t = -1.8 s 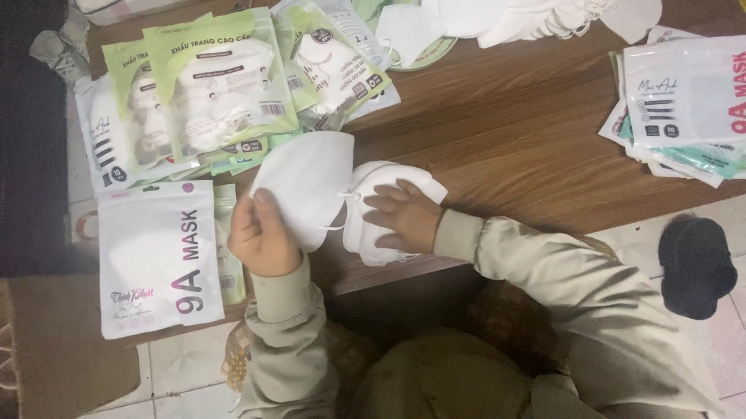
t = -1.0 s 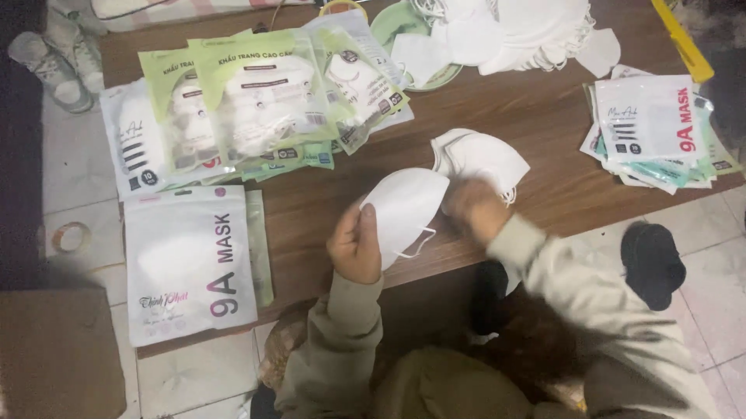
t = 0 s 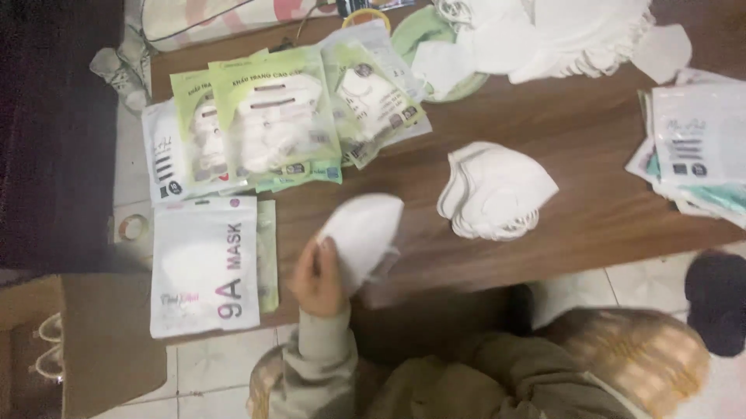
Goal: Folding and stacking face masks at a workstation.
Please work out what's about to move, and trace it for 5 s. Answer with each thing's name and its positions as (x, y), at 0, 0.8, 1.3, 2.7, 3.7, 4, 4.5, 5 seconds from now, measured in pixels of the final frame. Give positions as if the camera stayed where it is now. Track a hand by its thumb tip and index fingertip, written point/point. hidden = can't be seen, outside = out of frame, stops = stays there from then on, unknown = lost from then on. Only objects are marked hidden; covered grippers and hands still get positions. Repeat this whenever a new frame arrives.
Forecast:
white folded face mask: (361, 236) (363, 204) (357, 216) (321, 174) (316, 177) (315, 176) (332, 186) (332, 196)
white folded face mask: hidden hidden hidden (381, 187) (381, 187) (380, 196) (338, 201) (338, 205)
left hand: (322, 246)/(318, 238) (329, 195)/(328, 191) (323, 206)/(323, 199) (296, 165)/(299, 160) (291, 165)/(296, 160) (293, 165)/(298, 160) (326, 182)/(329, 176) (338, 187)/(339, 181)
right hand: (389, 323)/(396, 320) (408, 293)/(400, 281) (419, 169)/(446, 126) (391, 181)/(410, 148) (388, 183)/(407, 154) (395, 173)/(397, 164) (351, 184)/(355, 177) (341, 185)/(348, 180)

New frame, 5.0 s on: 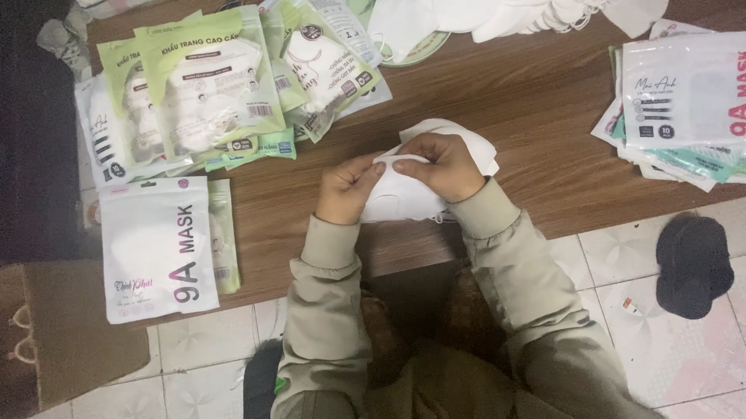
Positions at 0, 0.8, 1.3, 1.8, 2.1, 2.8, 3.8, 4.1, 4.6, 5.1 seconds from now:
white folded face mask: (379, 175) (357, 153) (352, 150) (367, 146) (375, 146) (390, 168) (361, 150) (362, 149) (360, 150) (380, 145)
white folded face mask: (401, 191) (355, 160) hidden hidden hidden hidden hidden hidden hidden hidden
white folded face mask: hidden (436, 167) (429, 162) (398, 170) (397, 177) (403, 167) hidden hidden hidden hidden
white folded face mask: hidden hidden hidden hidden hidden hidden (432, 168) (431, 168) (418, 168) (406, 189)
left hand: (385, 163)/(385, 157) (332, 146)/(332, 136) (328, 144)/(327, 135) (358, 148)/(360, 142) (368, 152)/(368, 143) (372, 162)/(372, 127) (354, 156)/(357, 141) (358, 155)/(358, 144) (365, 153)/(358, 143) (391, 162)/(388, 151)
right hand: (391, 163)/(395, 155) (433, 163)/(453, 120) (444, 130)/(445, 122) (414, 134)/(413, 129) (406, 141)/(405, 136) (400, 146)/(405, 137) (427, 160)/(446, 115) (447, 136)/(444, 125) (433, 131)/(428, 124) (418, 146)/(414, 139)

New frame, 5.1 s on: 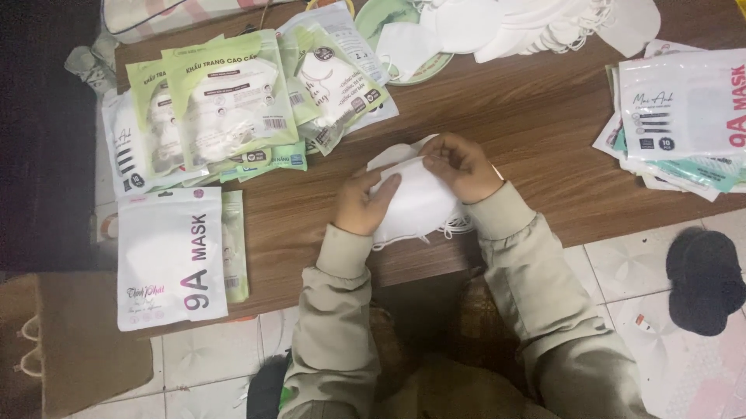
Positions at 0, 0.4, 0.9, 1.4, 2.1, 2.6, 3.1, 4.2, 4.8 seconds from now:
white folded face mask: (390, 158) (373, 159) (374, 156) (362, 155) (377, 163) (381, 165) (390, 171) (388, 187) (402, 193)
white folded face mask: (415, 200) (397, 183) (399, 179) (390, 171) (386, 214) hidden hidden hidden hidden
white folded face mask: hidden (446, 188) (444, 187) (437, 171) (421, 193) (416, 204) (416, 204) (397, 187) (408, 191)
white folded face mask: hidden hidden hidden hidden hidden hidden hidden (447, 174) (465, 169)
left hand: (401, 174)/(397, 164) (375, 167)/(374, 160) (371, 163)/(373, 158) (363, 161)/(362, 155) (383, 173)/(387, 169) (382, 176)/(393, 173) (391, 179)/(400, 182) (361, 172)/(365, 170) (385, 168)/(377, 165)
right hand: (427, 159)/(423, 153) (440, 169)/(450, 142) (441, 179)/(448, 149) (455, 142)/(457, 134) (426, 157)/(426, 152) (425, 163)/(425, 159) (424, 162)/(423, 156) (434, 183)/(442, 143) (460, 180)/(478, 132)

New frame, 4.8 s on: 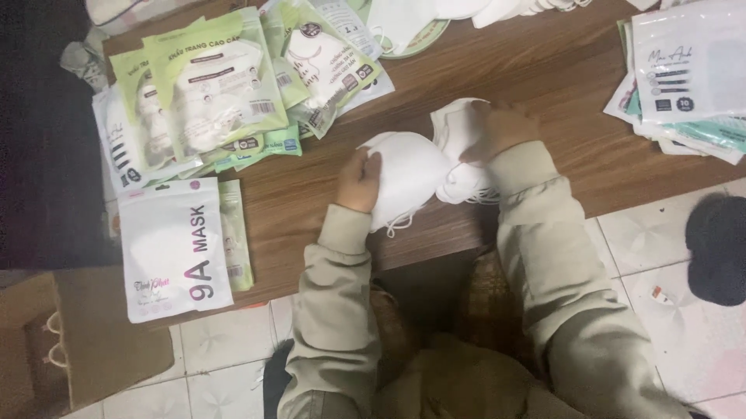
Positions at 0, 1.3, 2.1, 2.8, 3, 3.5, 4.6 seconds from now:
white folded face mask: (399, 175) (393, 160) (391, 164) (404, 166) stops
white folded face mask: (464, 145) (417, 169) (416, 172) (413, 164) stops
left hand: (379, 150)/(372, 147) (385, 148)/(395, 144) (392, 152)/(400, 148) (380, 149)/(390, 142) stops
right hand: (459, 158)/(477, 105) (414, 174)/(425, 140) (412, 147)/(421, 115) (453, 142)/(475, 102) (454, 145)/(473, 104) (466, 160)/(496, 110) (477, 152)/(497, 112)

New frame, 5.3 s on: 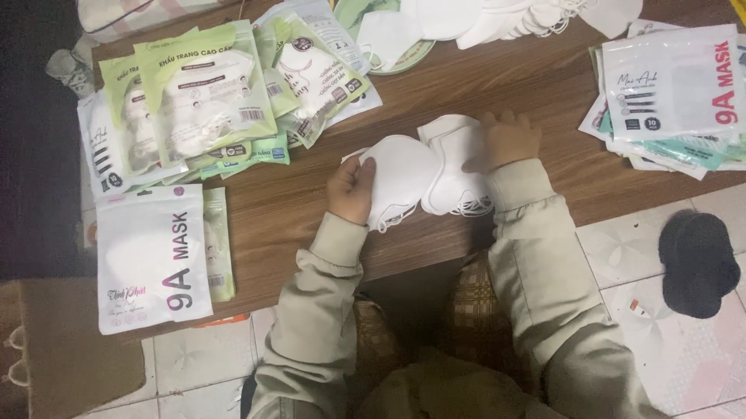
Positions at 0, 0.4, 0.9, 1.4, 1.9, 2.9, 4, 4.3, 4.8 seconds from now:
white folded face mask: (396, 177) (391, 174) (368, 167) (383, 169) (384, 171) (388, 176) (379, 173) (375, 177) (374, 162)
white folded face mask: (462, 163) (457, 159) (437, 136) (410, 184) (407, 183) (393, 173) (382, 173) hidden hidden
white folded face mask: hidden hidden hidden hidden hidden (461, 163) (447, 131) (424, 181) (403, 196)
left hand: (367, 162)/(375, 158) (365, 158)/(370, 153) (342, 154)/(345, 147) (373, 161)/(378, 156) (375, 162)/(378, 154) (362, 159)/(366, 153) (352, 157)/(355, 147) (359, 160)/(363, 152) (370, 162)/(376, 156)
right hand: (468, 163)/(485, 123) (478, 129)/(481, 120) (466, 111)/(472, 105) (414, 155)/(414, 148) (414, 150)/(416, 143) (454, 165)/(487, 115) (476, 108)/(479, 104) (426, 156)/(425, 151) (416, 156)/(415, 150)

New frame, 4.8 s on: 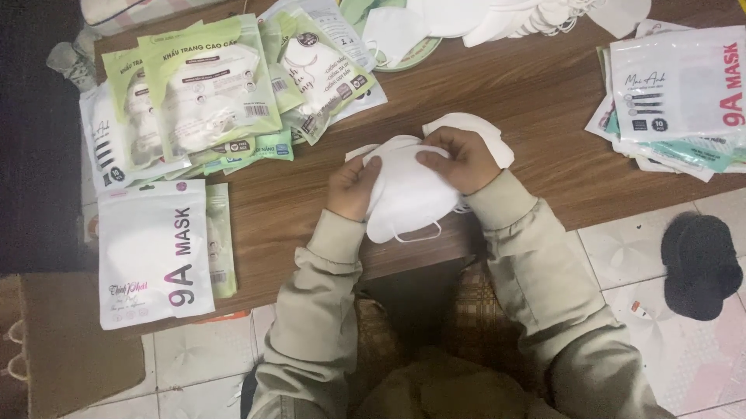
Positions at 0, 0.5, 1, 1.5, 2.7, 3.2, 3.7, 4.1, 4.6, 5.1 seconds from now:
white folded face mask: (379, 157) (375, 159) (397, 177) (398, 177) (398, 177) (397, 178) (396, 177) (381, 158) (375, 160) (401, 180)
white folded face mask: (408, 192) (410, 192) (409, 180) (407, 180) (408, 179) (406, 180) (401, 177) hidden hidden hidden
white folded face mask: hidden hidden (462, 160) (462, 160) (462, 160) (458, 156) (476, 113) (417, 187) (417, 195) (412, 183)
left hand: (376, 157)/(381, 151) (389, 161)/(391, 156) (377, 157)/(381, 150) (377, 156)/(381, 151) (377, 156)/(381, 151) (375, 156)/(379, 150) (369, 156)/(372, 150) (373, 158)/(376, 152) (395, 165)/(394, 160) (379, 159)/(383, 153)
right hand: (421, 151)/(421, 146) (416, 156)/(415, 151) (459, 159)/(473, 125) (457, 162)/(473, 128) (456, 162)/(476, 119) (466, 145)/(471, 128) (504, 93)/(504, 92) (429, 152)/(428, 148) (420, 157)/(421, 153) (451, 133)/(452, 125)

